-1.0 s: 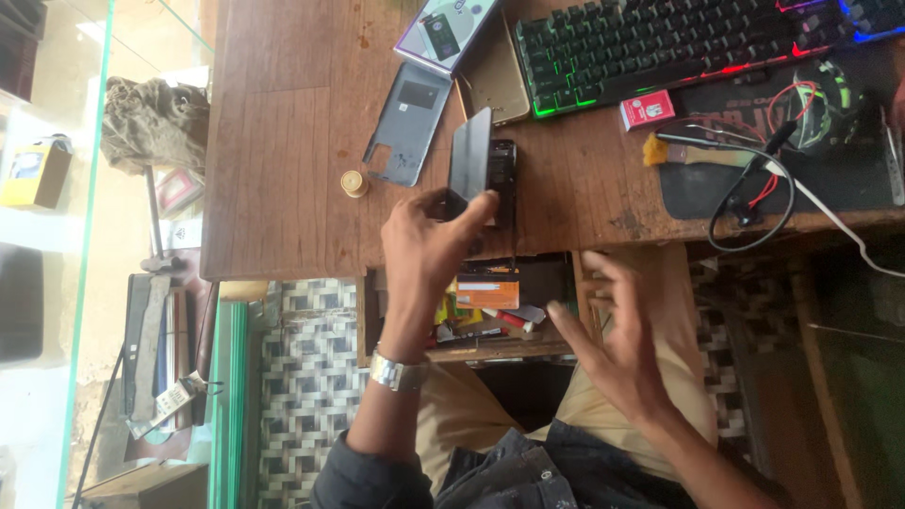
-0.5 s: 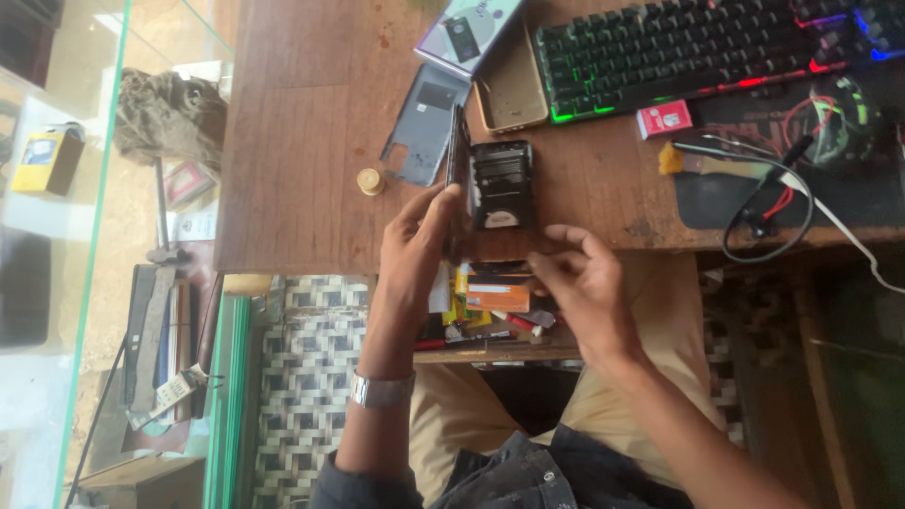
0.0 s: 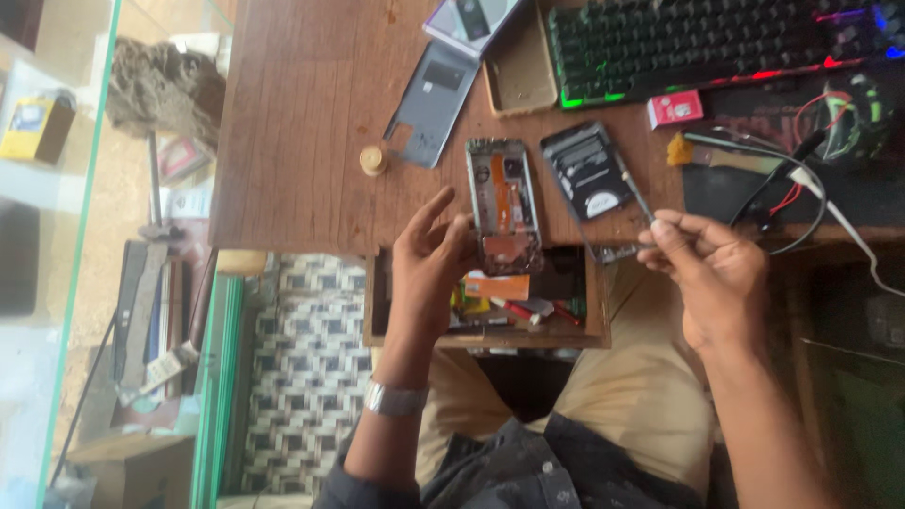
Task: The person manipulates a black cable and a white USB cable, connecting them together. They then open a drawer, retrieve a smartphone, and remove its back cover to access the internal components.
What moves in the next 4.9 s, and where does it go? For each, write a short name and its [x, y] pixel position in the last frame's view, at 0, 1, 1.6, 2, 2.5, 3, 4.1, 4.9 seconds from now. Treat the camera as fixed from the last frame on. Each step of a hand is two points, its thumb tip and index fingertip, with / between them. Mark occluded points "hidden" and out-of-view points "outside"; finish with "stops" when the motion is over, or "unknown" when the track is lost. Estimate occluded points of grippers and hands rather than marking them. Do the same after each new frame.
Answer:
opened smartphone with exposed circuitry: [503, 206] [524, 230] [531, 209] stops
black POWER phone battery: [590, 177] [617, 178] [617, 178] [617, 178] [617, 178] [618, 177] [634, 190] [565, 244]
left hand: [465, 220]/[456, 189] [494, 205]/[473, 161] [473, 174]/[487, 165] [506, 183]/[488, 160] [513, 178]/[490, 178] [513, 183]/[489, 199] [495, 196]/[487, 188] [548, 227]/[546, 212]
right hand: [656, 231]/[655, 216] [617, 252]/[617, 224] [554, 274]/[542, 269] [530, 278]/[511, 283] [620, 243]/[641, 210] [606, 204]/[653, 163] [634, 187]/[655, 185] [614, 205]/[609, 186]

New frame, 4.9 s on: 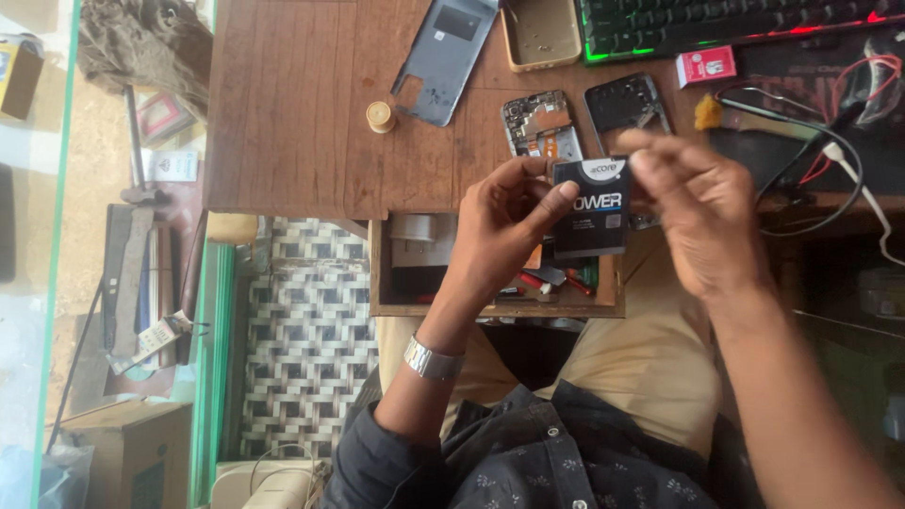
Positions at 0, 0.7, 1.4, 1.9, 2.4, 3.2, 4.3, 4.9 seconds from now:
black POWER phone battery: [590, 206] [581, 223] [588, 166] [564, 173] [560, 175] stops
left hand: [571, 188]/[568, 172] [569, 198]/[565, 182] [499, 143]/[489, 115] [514, 158]/[503, 121] [514, 159]/[500, 124] [533, 157]/[500, 113] [532, 163]/[518, 137] [521, 154]/[517, 135]
right hand: [643, 164]/[638, 144] [604, 176]/[603, 159] [620, 159]/[622, 147] [593, 164]/[594, 151] [584, 169]/[584, 158] [595, 156]/[607, 127] [595, 137]/[563, 135] [587, 139]/[575, 118]

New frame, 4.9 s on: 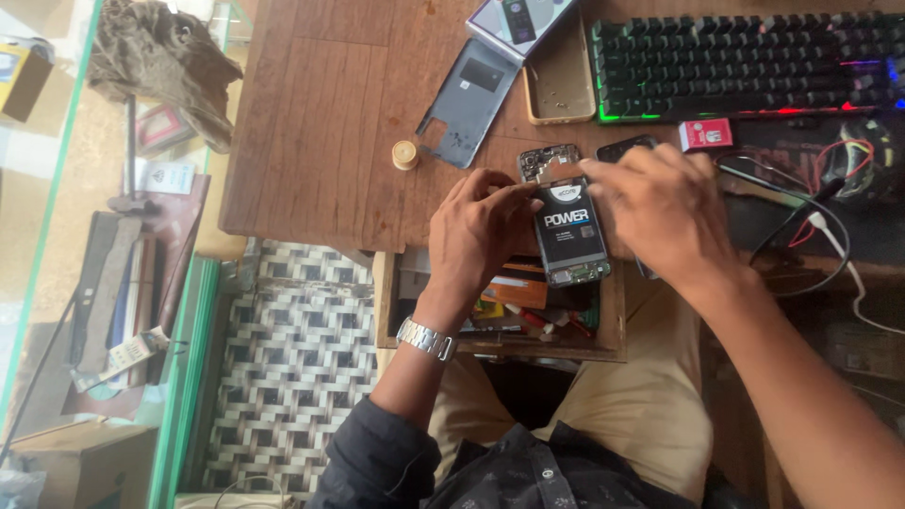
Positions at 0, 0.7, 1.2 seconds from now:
right hand: [598, 194]/[587, 174] [581, 186]/[583, 186] [607, 179]/[608, 163]

